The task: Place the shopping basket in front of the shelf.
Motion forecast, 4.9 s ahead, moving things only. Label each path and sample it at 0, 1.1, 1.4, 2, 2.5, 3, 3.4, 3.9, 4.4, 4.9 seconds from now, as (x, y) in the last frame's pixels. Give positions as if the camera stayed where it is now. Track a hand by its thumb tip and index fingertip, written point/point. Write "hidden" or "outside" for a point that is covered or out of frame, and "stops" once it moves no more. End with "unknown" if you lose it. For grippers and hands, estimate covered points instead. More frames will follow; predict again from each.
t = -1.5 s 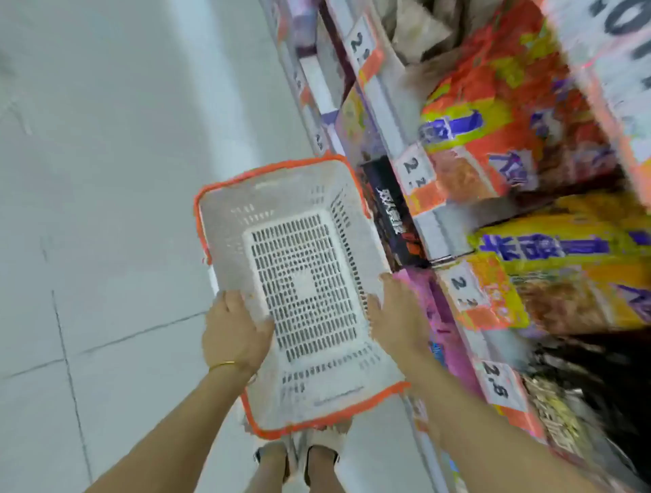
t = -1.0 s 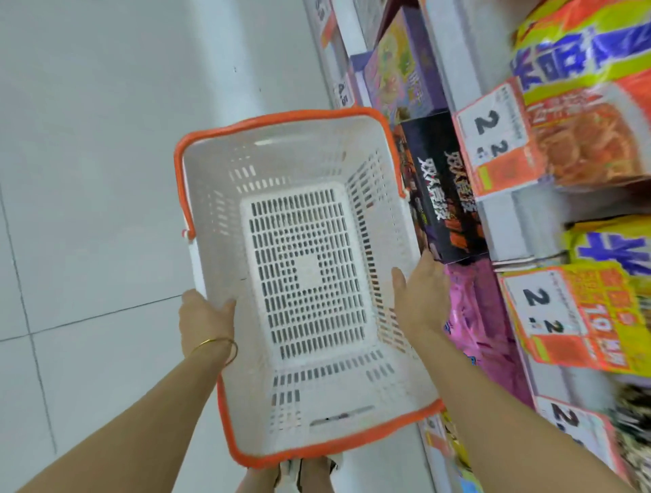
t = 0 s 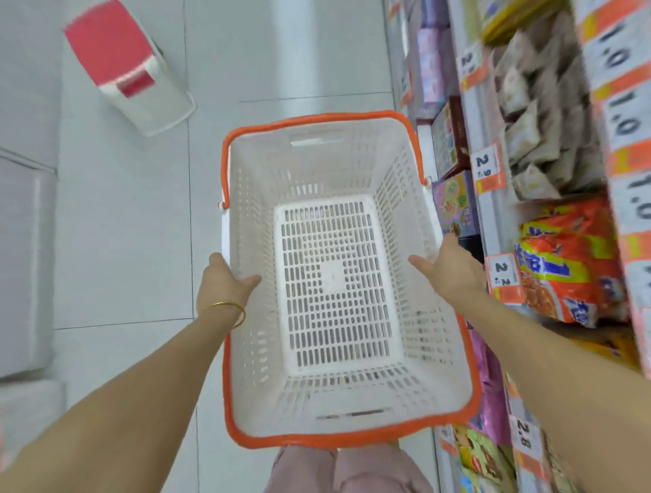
white shopping basket with orange handles: (338, 278) outside outside outside outside outside outside outside outside outside
left hand: (256, 270)/(226, 263) outside outside outside outside outside outside outside outside outside
right hand: (412, 249)/(446, 240) outside outside outside outside outside outside outside outside outside

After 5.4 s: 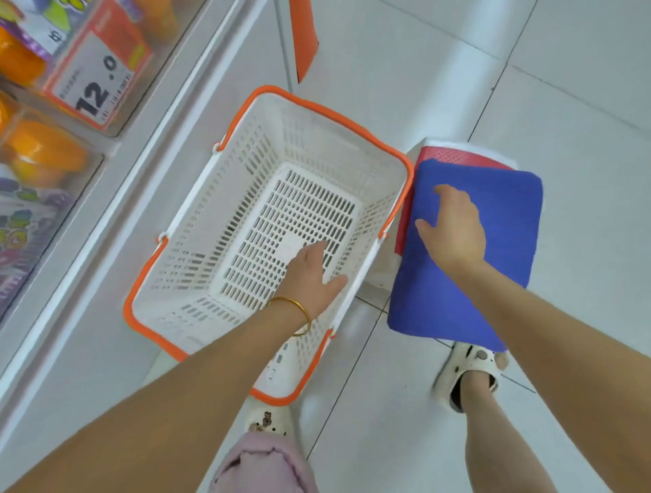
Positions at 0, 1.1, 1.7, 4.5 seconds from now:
white shopping basket with orange handles: (277, 244) (277, 244) (296, 232) (201, 309)
plastic stool with blue cushion: (463, 249) (481, 360) (366, 339) hidden
left hand: (349, 269)/(326, 232) (362, 300)/(323, 280) (210, 353)/(187, 364) outside
right hand: (423, 214)/(441, 182) (460, 283)/(467, 236) (239, 262)/(226, 244) (268, 126)/(283, 131)

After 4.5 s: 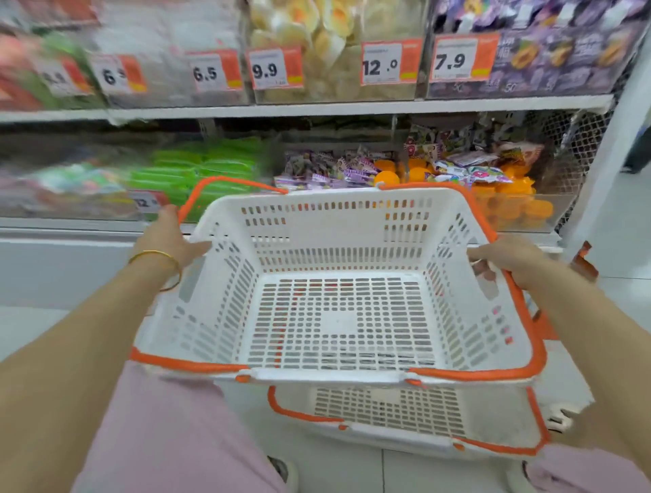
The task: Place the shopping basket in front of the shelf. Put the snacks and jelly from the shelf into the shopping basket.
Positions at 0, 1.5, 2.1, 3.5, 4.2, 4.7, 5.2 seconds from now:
white shopping basket with orange handles: (341, 290) (159, 335) (282, 318) stops
left hand: (208, 246)/(176, 223) (234, 374)/(238, 356) (294, 334)/(276, 317) (378, 229)/(377, 211) (372, 209)/(376, 186) (370, 206)/(376, 191) (401, 197)/(402, 178)
right hand: (466, 258)/(471, 266) (232, 325)/(241, 332) (367, 356)/(375, 337) (427, 247)/(424, 230) (420, 196)/(422, 192) (425, 197)/(424, 190) (437, 197)/(441, 194)

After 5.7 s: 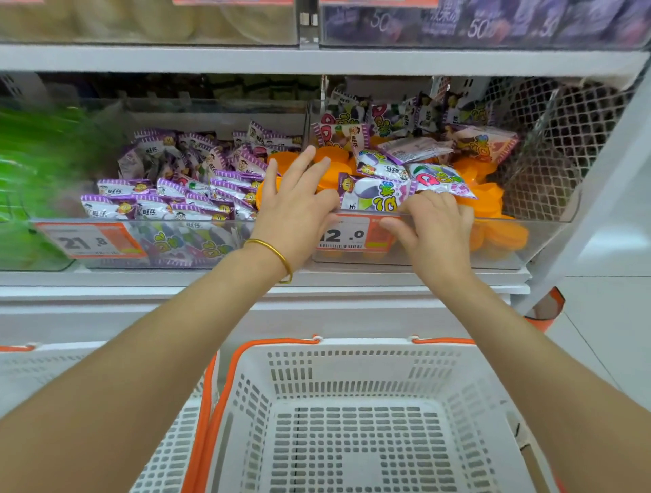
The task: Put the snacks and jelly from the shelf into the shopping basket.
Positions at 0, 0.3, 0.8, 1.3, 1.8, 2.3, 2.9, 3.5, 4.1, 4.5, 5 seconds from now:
clear plastic bin with 12.0 price tag: (432, 183) (436, 203) (433, 215) stops
bunch of purple and white snack packets: (412, 171) (412, 171) (412, 171) (424, 196) (414, 193) (412, 152) (366, 382) (339, 441) stops
bunch of purple and white snack packets: (387, 117) (387, 117) (387, 117) (387, 117) (387, 117) (387, 117) (387, 117) (387, 117) (405, 140) (404, 141) (409, 144)
left hand: (333, 215)/(326, 212) (321, 247)/(310, 242) (414, 250)/(424, 156) (424, 247)/(454, 192) (403, 214)/(414, 188) (391, 139)/(417, 114) (349, 430)/(354, 403) (394, 348)/(402, 320) (388, 159)/(371, 93) (398, 143)/(385, 96) (403, 138)/(397, 113)
right hand: (379, 215)/(398, 215) (378, 242)/(398, 245) (466, 216)/(499, 154) (490, 167)/(508, 146) (495, 178)/(515, 157) (531, 164)/(547, 148) (425, 425)/(437, 431) (425, 370)/(425, 357) (440, 175)/(464, 102) (430, 170)/(450, 105) (426, 166)/(439, 121)

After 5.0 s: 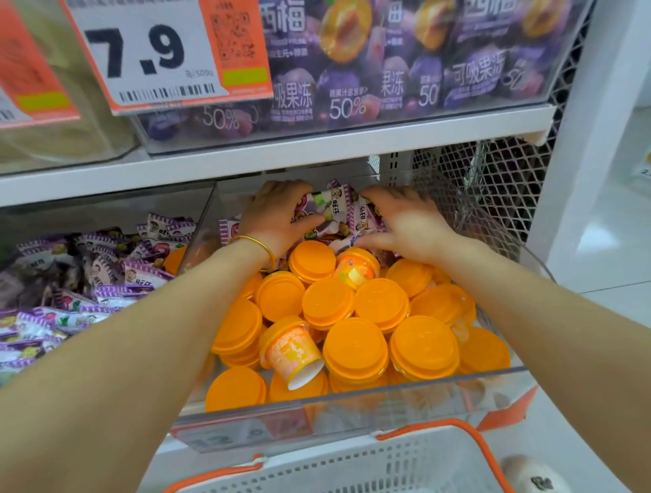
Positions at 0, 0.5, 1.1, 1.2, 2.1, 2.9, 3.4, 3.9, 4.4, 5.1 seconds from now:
bunch of purple and white snack packets: (336, 211) (339, 207) (349, 459) outside outside stops
handful of orange jelly cups: (331, 327) (331, 327) (331, 327) (331, 327) (331, 327) (327, 309) (323, 302) (326, 307) (331, 309) (339, 313)
left hand: (322, 211)/(312, 183) (327, 192)/(311, 180) outside outside (327, 368)/(303, 261) (324, 380)/(292, 260) (309, 367)/(291, 261) (327, 363)/(292, 258) (326, 362)/(302, 255) outside/(279, 280)
right hand: (352, 240)/(360, 186) (372, 232)/(374, 182) outside outside (376, 371)/(400, 264) (334, 369)/(345, 258) (326, 353)/(330, 259) (326, 338)/(316, 284) (331, 321)/(328, 277) (356, 383)/(342, 292)

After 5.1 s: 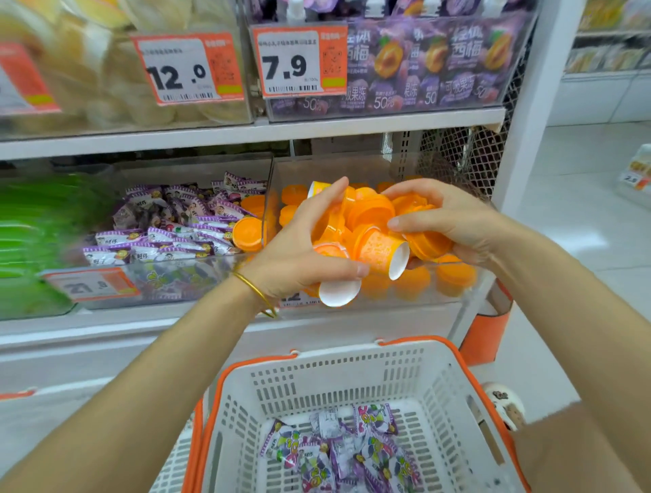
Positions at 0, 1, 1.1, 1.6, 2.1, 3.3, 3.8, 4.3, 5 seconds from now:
handful of orange jelly cups: (364, 239) outside (369, 488) (369, 488) (369, 488) (369, 488) (369, 488) (369, 488) hidden
handful of orange jelly cups: hidden (370, 218) (370, 218) (370, 218) (369, 218) (369, 224) (378, 355) (372, 454) (372, 454)
left hand: (371, 271)/(354, 179) (362, 467)/(351, 413) (356, 434)/(354, 391) (338, 223)/(324, 191) (342, 220)/(329, 185) (367, 238)/(359, 172) (386, 427)/(362, 308) (366, 423)/(362, 388) (325, 215)/(310, 206)
right hand: (386, 229)/(378, 197) (373, 431)/(377, 418) (374, 420)/(375, 408) (398, 218)/(400, 206) (395, 235)/(413, 194) (380, 216)/(376, 194) (398, 392)/(376, 330) (374, 426)/(381, 401) (368, 221)/(380, 202)

